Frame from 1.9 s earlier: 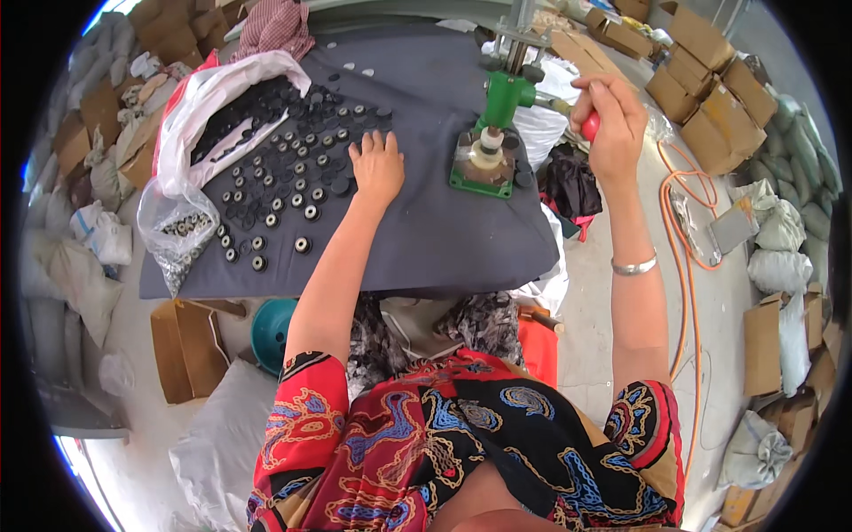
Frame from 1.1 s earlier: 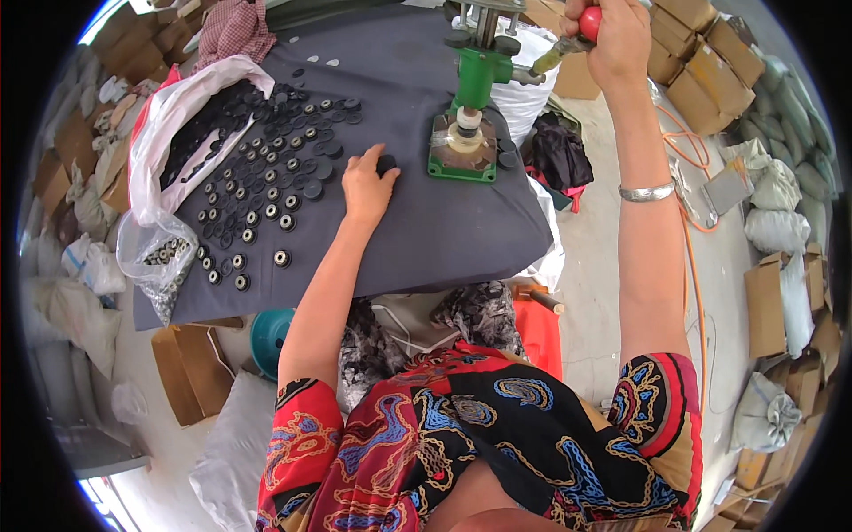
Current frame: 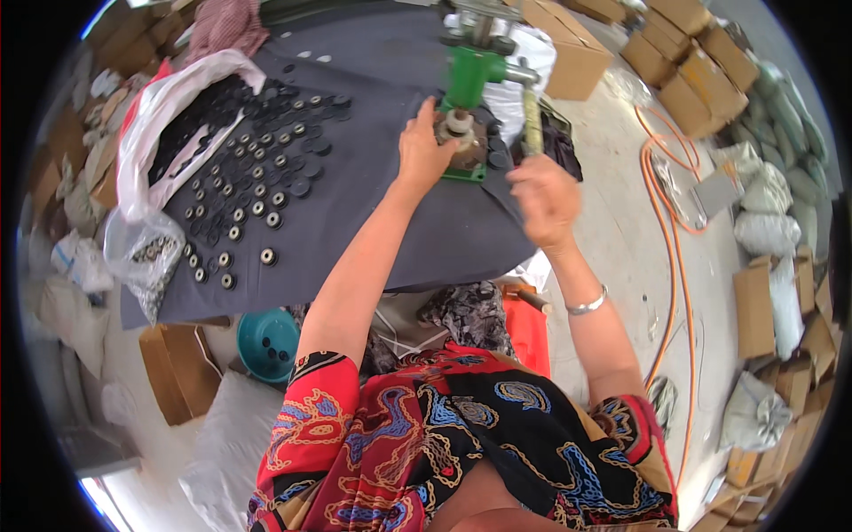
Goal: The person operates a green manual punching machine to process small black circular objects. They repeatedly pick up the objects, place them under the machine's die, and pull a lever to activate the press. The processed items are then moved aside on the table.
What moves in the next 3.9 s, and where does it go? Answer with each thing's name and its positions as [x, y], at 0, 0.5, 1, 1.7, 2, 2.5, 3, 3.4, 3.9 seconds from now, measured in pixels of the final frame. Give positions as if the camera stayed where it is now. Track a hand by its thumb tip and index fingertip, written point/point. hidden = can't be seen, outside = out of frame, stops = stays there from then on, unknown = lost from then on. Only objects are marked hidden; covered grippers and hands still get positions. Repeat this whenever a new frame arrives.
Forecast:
press lever with red knob: [532, 133] [545, 102] [563, 54] [567, 47] [566, 47] [562, 71] [539, 120] [556, 81] [566, 63]
left hand: [454, 141]/[433, 101] [350, 147]/[330, 135] [371, 166]/[361, 148] [449, 146]/[434, 103] [460, 139]/[441, 94] [466, 136]/[438, 93] [363, 158]/[353, 139] [327, 168]/[323, 163] [348, 173]/[346, 163]
right hand: [528, 172]/[517, 170] [562, 86]/[542, 91] outside outside outside [590, 32]/[563, 36] [538, 150]/[525, 151] [578, 43]/[555, 49] [596, 6]/[573, 10]

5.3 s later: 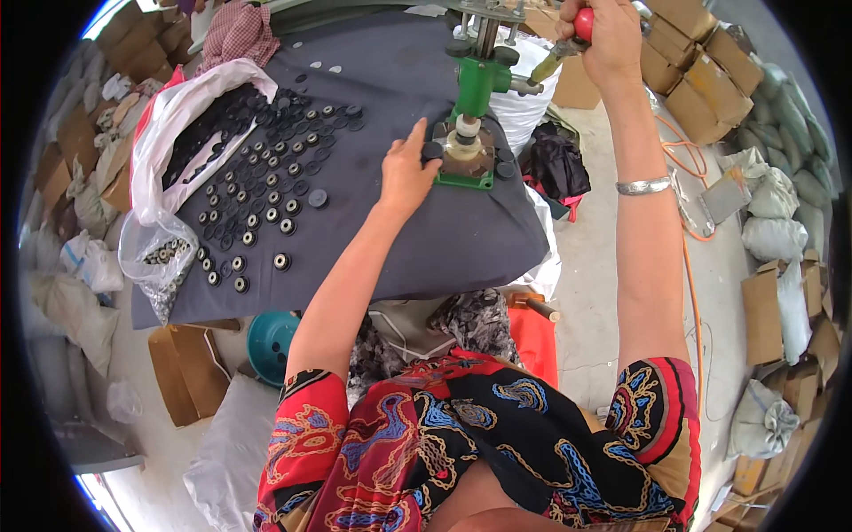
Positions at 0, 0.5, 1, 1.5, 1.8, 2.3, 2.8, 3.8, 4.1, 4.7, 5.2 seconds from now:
press lever with red knob: [560, 49] [560, 51] [533, 133] [547, 122] [555, 83] [569, 63] [561, 57] [535, 132] [548, 115] [553, 28] [574, 35]
black plastic disc: [431, 152] [459, 138] [455, 143] hidden hidden hidden hidden hidden hidden hidden hidden
black plastic disc: [317, 198] [317, 198] [317, 198] [320, 197] [322, 196] [325, 195] [451, 140] hidden hidden hidden hidden
left hand: [434, 163]/[420, 122] [466, 148]/[440, 105] [464, 149]/[437, 107] [333, 194]/[329, 174] [327, 203]/[327, 183] [336, 202]/[329, 181] [454, 155]/[439, 114] [436, 167]/[430, 137] [329, 236]/[317, 215] [277, 259]/[255, 231] [304, 223]/[282, 195]
right hand: outside outside [544, 158]/[529, 160] [562, 102]/[542, 106] [581, 32]/[558, 37] [592, 1]/[570, 3] outside/[570, 1] [532, 175]/[523, 175] [569, 85]/[549, 90] outside [587, 8]/outside

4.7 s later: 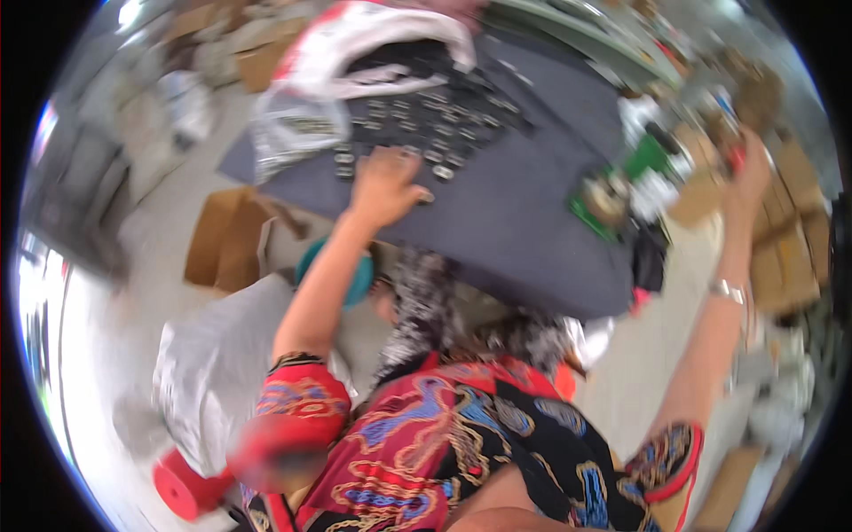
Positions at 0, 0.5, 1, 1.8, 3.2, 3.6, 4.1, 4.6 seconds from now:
left hand: [422, 192]/[418, 158] [463, 181]/[457, 147] [472, 182]/[470, 156] [533, 202]/[536, 179] [447, 128]/[446, 140] [430, 173]/[428, 172] [421, 167]/[417, 174] [426, 173]/[420, 176]
right hand: [741, 139]/[740, 130] [750, 157]/[751, 136] [755, 153]/[751, 137] [761, 148]/[751, 136] [739, 103]/[736, 77] [490, 204]/[468, 147] [215, 404]/[176, 378] outside/[173, 516]

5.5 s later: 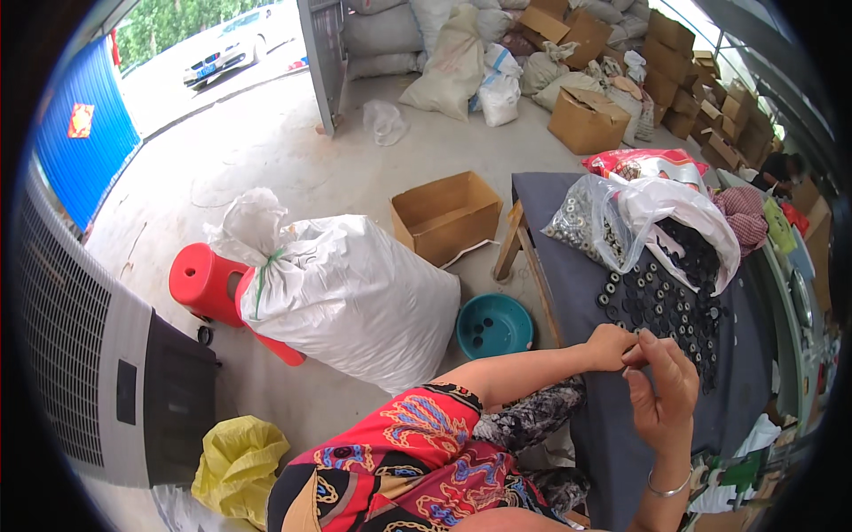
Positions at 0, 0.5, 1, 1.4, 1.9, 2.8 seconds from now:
left hand: [630, 359]/[628, 352] [627, 353]/[631, 341] [627, 352]/[628, 343] [615, 343]/[616, 336] stops
right hand: [630, 369]/[637, 332] [662, 383]/[672, 350] [697, 436]/[697, 427] [660, 449]/[661, 448] [688, 379]/[689, 373] [677, 414]/[686, 406]

